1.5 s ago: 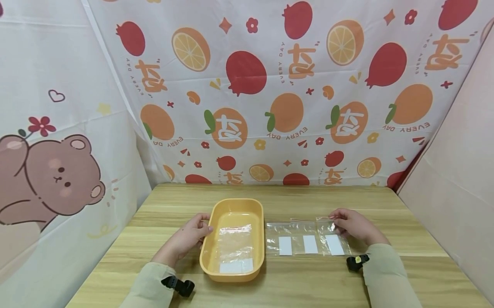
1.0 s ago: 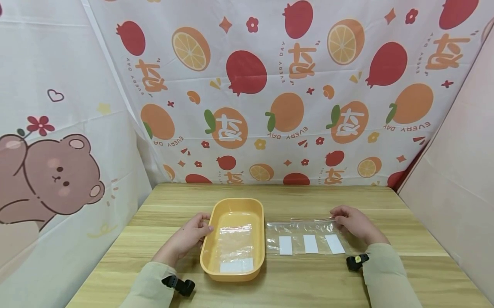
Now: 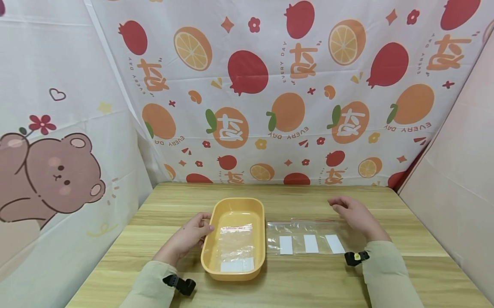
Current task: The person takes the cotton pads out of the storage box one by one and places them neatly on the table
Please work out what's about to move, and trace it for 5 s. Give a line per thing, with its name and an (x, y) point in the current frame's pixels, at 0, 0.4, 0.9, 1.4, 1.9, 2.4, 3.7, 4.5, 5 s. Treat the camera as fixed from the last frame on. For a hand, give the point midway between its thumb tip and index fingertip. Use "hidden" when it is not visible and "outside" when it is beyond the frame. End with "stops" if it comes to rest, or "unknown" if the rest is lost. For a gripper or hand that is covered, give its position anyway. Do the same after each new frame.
cotton pad in clear zip bag: (236, 250) (236, 250) (236, 250) (236, 250) (236, 250) (236, 250) (236, 249) (237, 246) (235, 234)
right hand: (319, 204) (307, 203) (280, 210) (251, 218) (232, 223) (226, 231) (227, 233) (221, 222) (225, 209)

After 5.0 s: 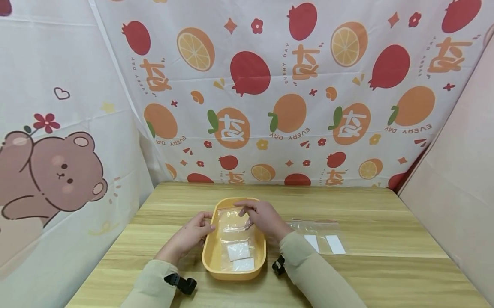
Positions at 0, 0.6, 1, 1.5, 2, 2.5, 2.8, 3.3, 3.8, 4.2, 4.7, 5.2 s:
cotton pad in clear zip bag: (236, 234) (251, 208) (269, 206) (290, 207) (319, 209) (357, 230) (371, 246) (370, 245) (360, 240) stops
right hand: (226, 209) (246, 188) (266, 184) (289, 188) (319, 190) (353, 207) (361, 222) (359, 223) (348, 220) (348, 221) (342, 218) (319, 208)

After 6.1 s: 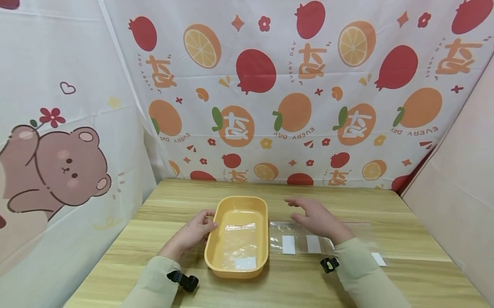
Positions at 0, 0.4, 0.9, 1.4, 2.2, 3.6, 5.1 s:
cotton pad in clear zip bag: (239, 247) (239, 247) (239, 247) (239, 247) (239, 247) (235, 243) (275, 198)
right hand: (275, 209) (258, 211) (243, 215) (233, 220) (225, 225) (223, 221) (272, 181)

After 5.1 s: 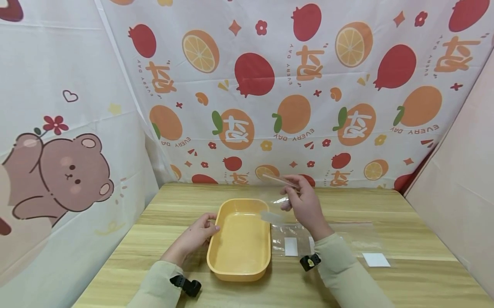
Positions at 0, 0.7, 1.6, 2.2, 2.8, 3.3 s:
cotton pad in clear zip bag: (276, 201) (319, 210) (403, 251) stops
right hand: (272, 183) (314, 192) (397, 235) (393, 226) (393, 221) (377, 242)

